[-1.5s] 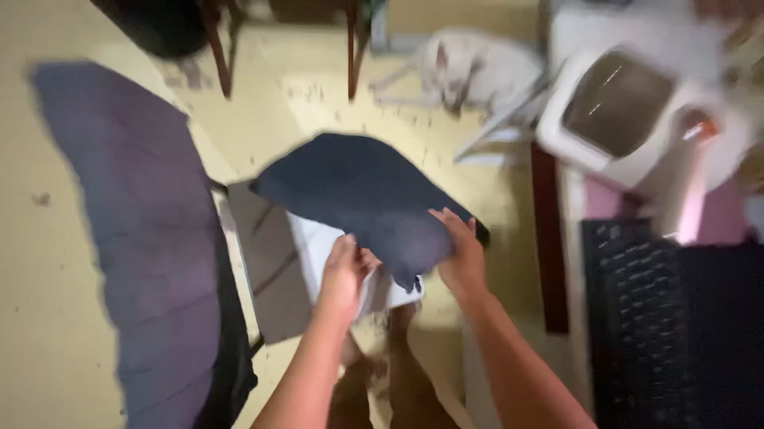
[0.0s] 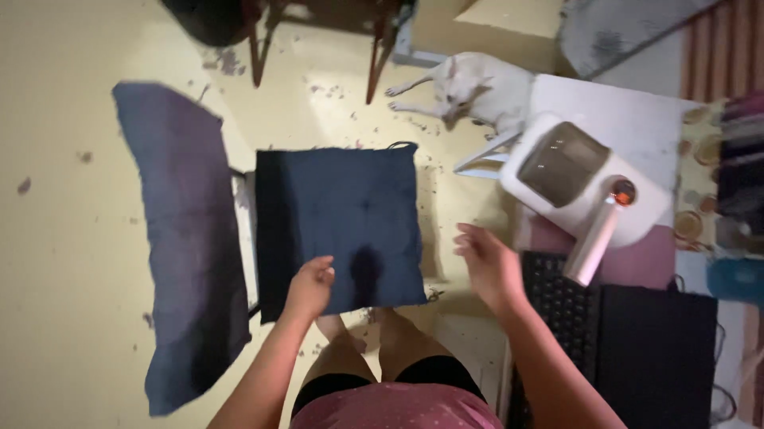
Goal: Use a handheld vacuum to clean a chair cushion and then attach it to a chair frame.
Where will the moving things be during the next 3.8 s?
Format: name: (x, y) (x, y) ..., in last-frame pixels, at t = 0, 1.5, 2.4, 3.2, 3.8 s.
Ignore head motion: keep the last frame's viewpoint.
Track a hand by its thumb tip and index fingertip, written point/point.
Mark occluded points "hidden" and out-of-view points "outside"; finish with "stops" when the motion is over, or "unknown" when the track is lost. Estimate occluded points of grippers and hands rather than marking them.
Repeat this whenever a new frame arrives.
dark navy seat cushion: (340, 230) (340, 230) (340, 268) (333, 255) (334, 266)
white handheld vacuum: (587, 185) (533, 211) (409, 317) (404, 292) (402, 241)
left hand: (330, 269)/(328, 257) (364, 277)/(363, 264) (330, 309)/(332, 283) (331, 296)/(328, 259) (348, 291)/(327, 254)
right hand: (465, 247)/(460, 228) (519, 270)/(553, 230) (430, 372)/(432, 327) (416, 337)/(438, 304) (414, 278)/(426, 246)

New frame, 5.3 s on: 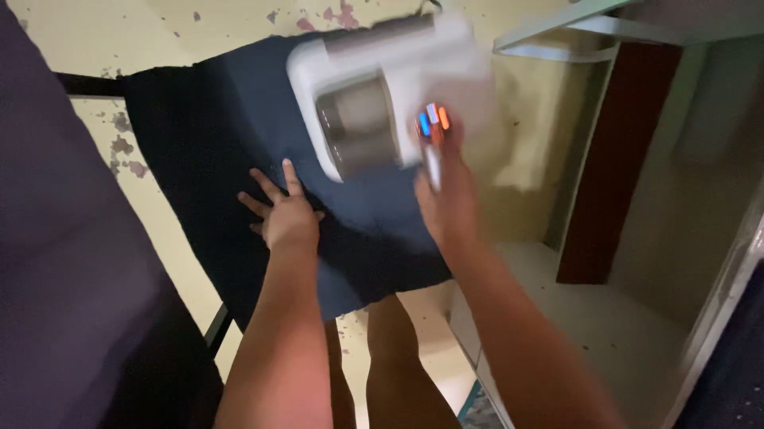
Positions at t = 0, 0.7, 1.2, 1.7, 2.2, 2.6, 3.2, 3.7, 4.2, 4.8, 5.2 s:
dark navy seat cushion: (308, 173) (334, 162) (315, 163) (356, 206) (347, 199) (343, 204) (337, 164) (339, 165) (364, 150) (368, 160) (362, 154)
white handheld vacuum: (394, 101) (332, 159) (449, 153) (328, 149) (453, 130) (487, 189) (307, 212) (459, 215) (493, 197) (359, 61) (362, 115)
left hand: (322, 217)/(283, 158) (284, 199)/(263, 164) (302, 215)/(247, 176) (284, 200)/(246, 168) (284, 195)/(248, 169) (280, 194)/(246, 169) (211, 187)/(249, 177) (300, 207)/(258, 172) (315, 220)/(285, 185) (337, 245)/(271, 201) (334, 241)/(267, 197)
right hand: (427, 174)/(450, 111) (400, 152)/(345, 139) (525, 175)/(486, 123) (392, 155)/(346, 111) (530, 162)/(510, 94) (540, 243)/(549, 169) (375, 213)/(318, 188) (519, 267)/(514, 207) (498, 285)/(549, 237) (406, 149)/(419, 86) (386, 208)/(427, 149)

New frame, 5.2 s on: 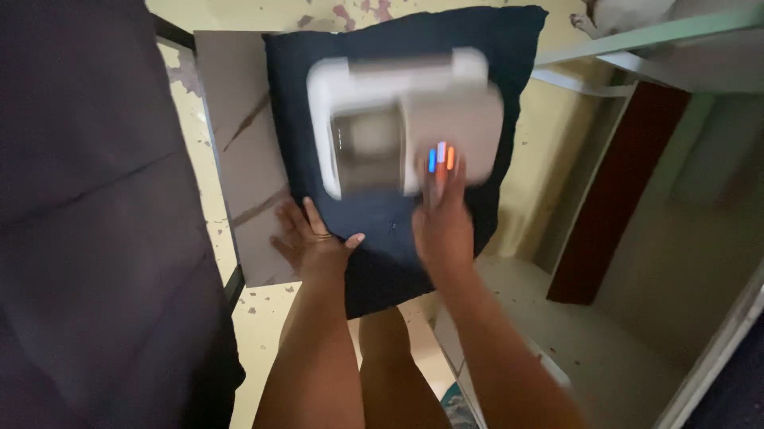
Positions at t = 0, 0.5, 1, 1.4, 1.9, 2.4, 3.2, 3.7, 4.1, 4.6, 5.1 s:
dark navy seat cushion: (394, 161) (391, 166) (391, 158) (384, 172) (394, 163) (397, 172) (393, 155) (386, 137) (383, 146) (391, 134) (384, 144)
white handheld vacuum: (406, 125) (398, 95) (419, 207) (392, 85) (393, 193) (379, 46) (389, 77) (388, 145) (383, 35) (399, 211) (366, 78)
left hand: (363, 241)/(303, 198) (364, 241)/(302, 200) (341, 251)/(300, 202) (358, 242)/(297, 205) (354, 246)/(300, 200) (362, 247)/(302, 205) (370, 238)/(306, 199) (369, 238)/(302, 198) (364, 234)/(297, 195) (321, 218)/(266, 198) (354, 260)/(302, 227)
right hand: (421, 210)/(465, 157) (410, 172)/(461, 122) (440, 273)/(479, 225) (419, 160)/(458, 100) (407, 264)/(450, 216) (393, 106)/(441, 41) (420, 169)/(451, 111) (416, 220)/(454, 168) (400, 103)/(451, 37) (408, 280)/(457, 234) (385, 149)/(434, 87)

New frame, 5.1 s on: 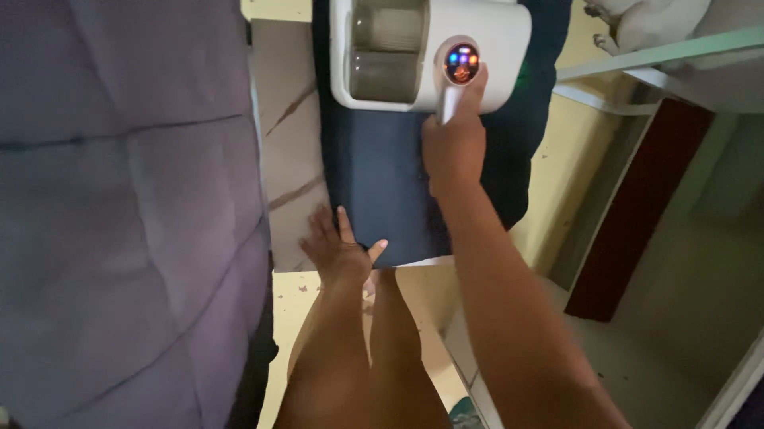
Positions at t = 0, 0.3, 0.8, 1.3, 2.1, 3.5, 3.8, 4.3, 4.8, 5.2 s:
dark navy seat cushion: (424, 129) (429, 108) (429, 119) (429, 112) (429, 138) (442, 124) (440, 132) (414, 145) (385, 157) (385, 156)
white handheld vacuum: (427, 52) (417, 172) (409, 41) (402, 184) (403, 62) (425, 150) (429, 36) (348, 131) (380, 158) (368, 150)
left hand: (386, 239)/(337, 205) (385, 236)/(334, 201) (385, 237)/(340, 203) (373, 232)/(332, 207) (383, 250)/(340, 220) (387, 253)/(341, 221) (385, 246)/(344, 212) (311, 214)/(277, 188) (324, 219)/(249, 197) (332, 235)/(251, 203)
right hand: (436, 123)/(491, 64) (436, 246)/(477, 193) (429, 103)/(474, 46) (416, 252)/(462, 210) (418, 131)/(464, 86) (442, 213)/(449, 167) (454, 87)/(512, 23) (413, 192)/(398, 132) (446, 193)/(425, 141) (420, 170)/(411, 128)

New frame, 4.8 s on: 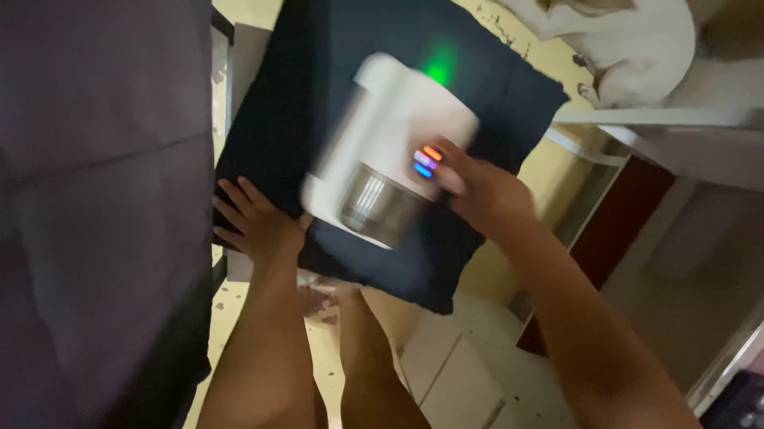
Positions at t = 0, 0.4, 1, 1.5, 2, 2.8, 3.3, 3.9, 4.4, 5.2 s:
dark navy seat cushion: (388, 149) (389, 148) (376, 147) (384, 142) (397, 147) (404, 155) (412, 148) (415, 149) (434, 136) (400, 119)
white handheld vacuum: (389, 153) (377, 143) (413, 166) (289, 78) (411, 162) (424, 160) (362, 109) (430, 195) (428, 191) (456, 4)
left hand: (318, 209)/(237, 180) (326, 228)/(239, 187) (321, 226)/(233, 188) (325, 228)/(237, 194) (344, 238)/(262, 196) (364, 244)/(287, 200) (366, 242)/(286, 199) (357, 240)/(296, 196) (344, 138)/(320, 111) (347, 171)/(338, 174)
right hand: (455, 197)/(439, 140) (431, 170)/(427, 124) (476, 213)/(469, 160) (340, 113)/(319, 36) (466, 202)/(468, 160) (483, 193)/(480, 150) (417, 161)/(410, 102) (452, 266)/(487, 216) (419, 258)/(475, 233) (448, 75)/(516, 40)

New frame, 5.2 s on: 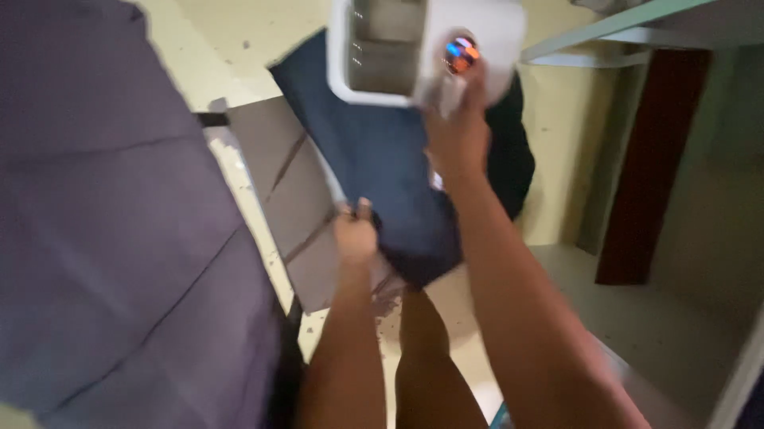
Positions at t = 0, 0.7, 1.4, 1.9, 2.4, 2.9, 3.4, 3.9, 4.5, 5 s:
dark navy seat cushion: (406, 149) (410, 150) (417, 144) (411, 128) (413, 138) (409, 126) (419, 142) (405, 162) (369, 198) (365, 197)
white handheld vacuum: (425, 48) (426, 175) (472, 140) (449, 221) (457, 79) (423, 182) (386, 79) (441, 135) (436, 214) (401, 95)
left hand: (367, 207)/(360, 210) (296, 165)/(270, 157) (344, 218)/(347, 178) (356, 232)/(341, 178) (361, 232)/(344, 184) (363, 222)/(341, 185) (347, 222)/(342, 181) (321, 236)/(326, 264) (361, 240)/(324, 208) (382, 259)/(317, 214)
right hand: (433, 108)/(489, 63) (433, 242)/(485, 203) (462, 208)/(519, 187) (453, 271)/(500, 240) (458, 150)/(517, 111) (431, 252)/(482, 212) (396, 151)/(446, 105) (460, 210)/(507, 157) (459, 277)/(495, 229) (434, 156)/(470, 96)

